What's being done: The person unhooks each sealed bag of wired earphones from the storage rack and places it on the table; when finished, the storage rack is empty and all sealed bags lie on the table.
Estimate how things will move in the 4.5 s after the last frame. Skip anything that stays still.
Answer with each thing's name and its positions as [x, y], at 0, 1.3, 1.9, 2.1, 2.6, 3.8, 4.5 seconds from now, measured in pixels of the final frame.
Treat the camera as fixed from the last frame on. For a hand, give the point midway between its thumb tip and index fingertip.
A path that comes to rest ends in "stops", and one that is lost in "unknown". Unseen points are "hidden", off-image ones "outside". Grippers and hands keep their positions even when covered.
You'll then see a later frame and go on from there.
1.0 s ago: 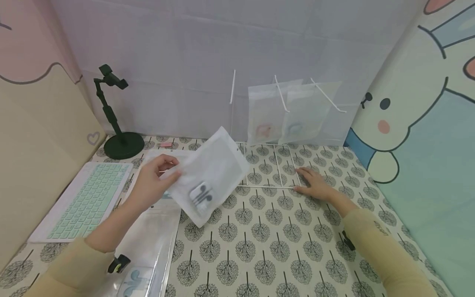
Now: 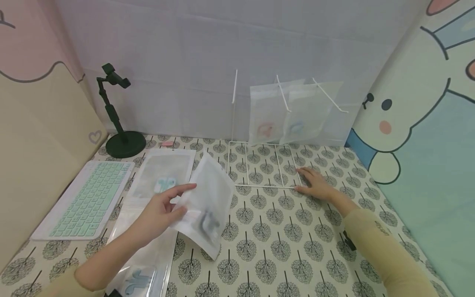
sealed bag with black earphones: [206, 204] [214, 216] [211, 222] [212, 223] [215, 226] stops
left hand: [190, 198] [200, 215] [192, 225] [192, 227] [193, 235] [229, 165] [228, 169]

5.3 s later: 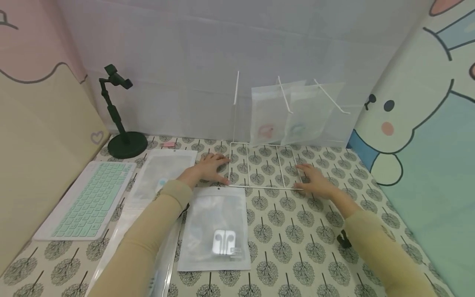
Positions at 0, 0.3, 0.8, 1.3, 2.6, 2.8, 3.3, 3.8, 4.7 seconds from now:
sealed bag with pink earphones: [272, 113] [272, 113] [272, 113] [275, 112] [273, 115] [271, 115] [279, 113] [287, 118] [301, 122]
right hand: [293, 174] [283, 157] [270, 134] [278, 122] [287, 114] [288, 118] [294, 126] [303, 128] [327, 125]

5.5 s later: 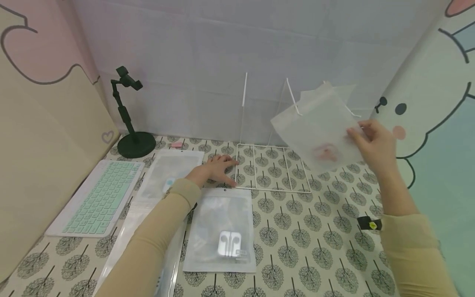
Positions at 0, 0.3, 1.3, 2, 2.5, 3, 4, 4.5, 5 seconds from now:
sealed bag with pink earphones: [318, 130] [324, 133] [335, 137] [346, 137] [355, 153] [347, 181] [311, 218] [301, 225] [301, 227]
right hand: [349, 128] [356, 127] [367, 124] [383, 130] [389, 151] [373, 178] [322, 204] [312, 212] [317, 219]

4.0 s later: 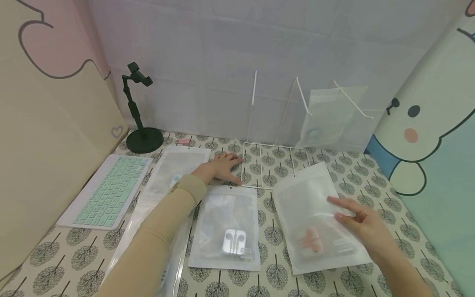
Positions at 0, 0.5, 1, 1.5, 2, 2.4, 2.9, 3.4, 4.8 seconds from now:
sealed bag with pink earphones: [318, 219] [307, 226] [307, 228] [305, 232] [299, 234] [294, 235] stops
right hand: [329, 206] [319, 213] [324, 220] [321, 229] [315, 234] [309, 234] [317, 211] [345, 164] [354, 111]

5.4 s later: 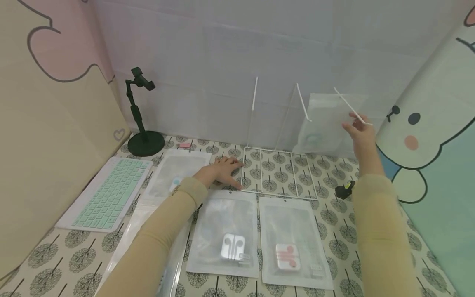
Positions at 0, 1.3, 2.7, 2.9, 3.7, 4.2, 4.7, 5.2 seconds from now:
sealed bag with teal earphones: [330, 124] [336, 130] [361, 141] [366, 142] [379, 152] [385, 159] [394, 163] [408, 169]
right hand: [345, 118] [349, 138] [382, 141] [387, 142] [404, 151] [410, 156] [422, 158] [438, 166]

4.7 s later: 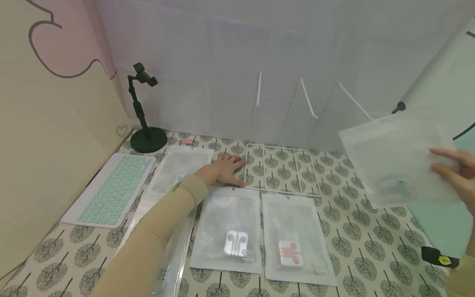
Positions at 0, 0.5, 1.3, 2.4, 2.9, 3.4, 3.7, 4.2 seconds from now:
sealed bag with teal earphones: [401, 160] [415, 167] [394, 196] [374, 238] [369, 240] [366, 239] stops
right hand: [429, 155] [445, 163] [420, 194] [393, 226] [386, 222] [380, 225] [380, 232] [373, 236]

